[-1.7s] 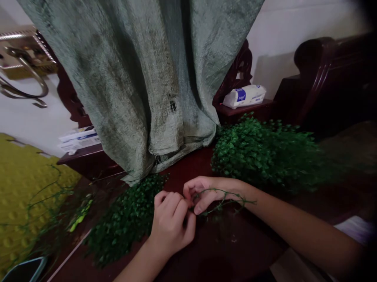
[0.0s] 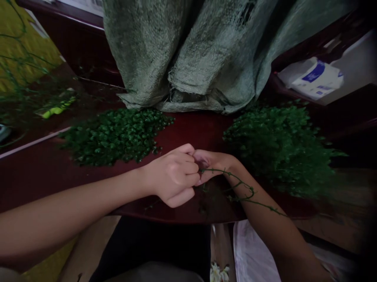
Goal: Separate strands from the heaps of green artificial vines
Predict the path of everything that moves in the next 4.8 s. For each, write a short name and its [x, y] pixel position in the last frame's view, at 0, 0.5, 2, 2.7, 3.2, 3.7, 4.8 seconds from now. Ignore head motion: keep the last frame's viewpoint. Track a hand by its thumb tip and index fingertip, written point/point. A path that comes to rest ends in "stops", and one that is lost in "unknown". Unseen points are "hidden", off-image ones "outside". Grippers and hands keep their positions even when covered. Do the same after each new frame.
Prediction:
green artificial vine strand: [227, 180] [203, 173] [210, 143] [207, 139] [205, 139] [198, 140] [202, 141]
left hand: [193, 183]/[185, 191] [180, 157]/[170, 168] [192, 153]/[188, 155] [192, 148]/[198, 143] [191, 158]/[202, 152] [196, 159]/[194, 157] [197, 144]/[196, 148]
right hand: [195, 191]/[193, 172] [217, 168]/[211, 153] [215, 114]/[188, 123] [213, 114]/[200, 113] [205, 120]/[196, 116] [193, 131]/[190, 129] [193, 141]/[186, 136]

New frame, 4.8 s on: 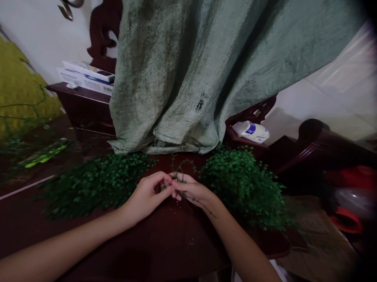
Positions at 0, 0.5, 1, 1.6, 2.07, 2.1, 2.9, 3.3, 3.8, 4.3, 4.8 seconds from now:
green artificial vine strand: [179, 184] [183, 184] [183, 184] [179, 188] [179, 189] [179, 189] [184, 181] [183, 182] [175, 188] [170, 191] [162, 196]
left hand: [174, 186]/[174, 190] [173, 187]/[176, 181] [175, 185]/[167, 189] [169, 196]/[166, 203] [174, 201]/[165, 205] [175, 202]/[165, 205] [175, 194]/[173, 208] [175, 193]/[170, 210] [170, 195]/[162, 210] [167, 192]/[162, 204] [166, 194]/[156, 204]
right hand: [171, 185]/[167, 179] [176, 179]/[170, 173] [181, 175]/[177, 168] [164, 208]/[174, 200] [165, 207]/[181, 205] [165, 208]/[181, 206] [168, 185]/[177, 195] [168, 187]/[180, 194] [169, 187]/[172, 195] [169, 185]/[173, 193] [172, 180]/[173, 188]

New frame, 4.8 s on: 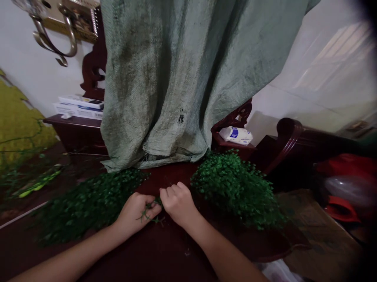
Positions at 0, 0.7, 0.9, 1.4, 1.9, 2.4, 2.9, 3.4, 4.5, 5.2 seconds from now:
green artificial vine strand: [154, 208] [170, 187] [170, 188] [174, 184] [174, 185] [166, 193] [166, 197] [168, 192] [169, 193] [167, 202]
left hand: [158, 206]/[149, 217] [161, 194]/[161, 199] [155, 187]/[154, 189] [143, 178]/[144, 179] [152, 183]/[153, 184] [161, 196]/[164, 200] [158, 198]/[155, 206] [156, 197]/[157, 200] [157, 199]/[157, 202] [158, 205]/[156, 212]
right hand: [163, 191]/[165, 199] [160, 190]/[165, 189] [160, 194]/[165, 189] [164, 184]/[169, 181] [165, 187]/[170, 179] [170, 196]/[162, 188] [164, 198]/[159, 192] [164, 200]/[159, 186] [161, 197]/[158, 186] [166, 203]/[157, 188]

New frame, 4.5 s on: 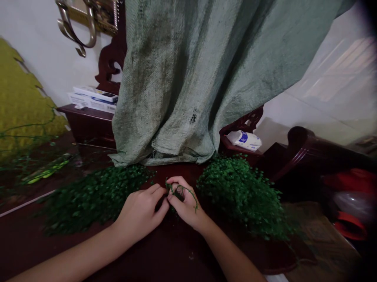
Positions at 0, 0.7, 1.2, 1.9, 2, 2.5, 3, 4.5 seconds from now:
green artificial vine strand: [177, 193] [175, 202] [172, 203] [175, 192] [177, 191] [185, 186] [188, 185] [178, 189]
left hand: [165, 198]/[164, 202] [166, 204]/[162, 211] [167, 207]/[163, 211] [161, 193]/[167, 190] [157, 192]/[166, 189] [157, 191]/[162, 189] [170, 205]/[171, 185] [172, 211]/[167, 220]
right hand: [169, 197]/[167, 185] [173, 203]/[166, 187] [171, 207]/[164, 197] [177, 192]/[172, 185] [179, 189]/[174, 183] [179, 178]/[179, 179] [183, 176]/[182, 175] [175, 185]/[169, 181]

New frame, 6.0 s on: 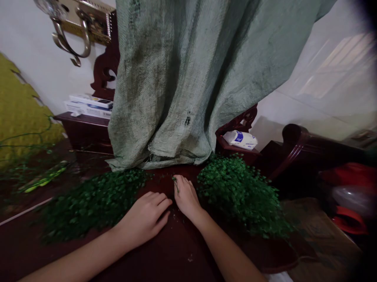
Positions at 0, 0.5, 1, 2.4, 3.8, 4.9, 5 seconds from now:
green artificial vine strand: [175, 184] [177, 183] [177, 183] [177, 187] [175, 183] [174, 195] [174, 195]
left hand: [167, 210]/[172, 209] [166, 207]/[167, 213] [163, 208]/[162, 215] [164, 211]/[164, 219] [145, 174]/[148, 172] [168, 211]/[176, 211] [168, 210]/[172, 215]
right hand: [177, 185]/[171, 180] [173, 181]/[170, 183] [177, 181]/[172, 178] [178, 181]/[174, 179] [173, 185]/[176, 171] [168, 191]/[163, 184] [170, 190]/[165, 183]

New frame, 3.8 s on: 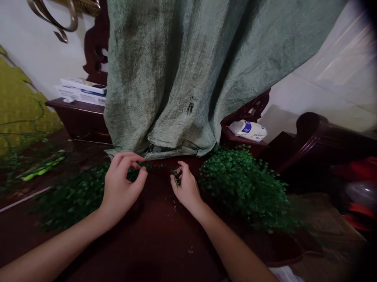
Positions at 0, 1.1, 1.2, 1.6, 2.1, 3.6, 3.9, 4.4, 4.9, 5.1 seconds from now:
green artificial vine strand: [176, 175] [174, 187] [175, 187] [175, 185] [178, 178] [177, 177] [176, 179] [178, 186] stops
left hand: [143, 165]/[146, 163] [168, 203]/[176, 204] [168, 202]/[172, 208] [166, 197]/[167, 208] [165, 191]/[166, 200] [160, 190]/[157, 201] [160, 192]/[156, 204] [162, 190]/[158, 204] stops
right hand: [174, 176]/[177, 163] [168, 183]/[163, 176] [170, 182]/[166, 175] [171, 180]/[167, 174] [176, 174]/[174, 171] [175, 174]/[172, 174] [175, 179]/[171, 176] [176, 183]/[172, 179] [176, 183]/[171, 187] [176, 183]/[171, 188]

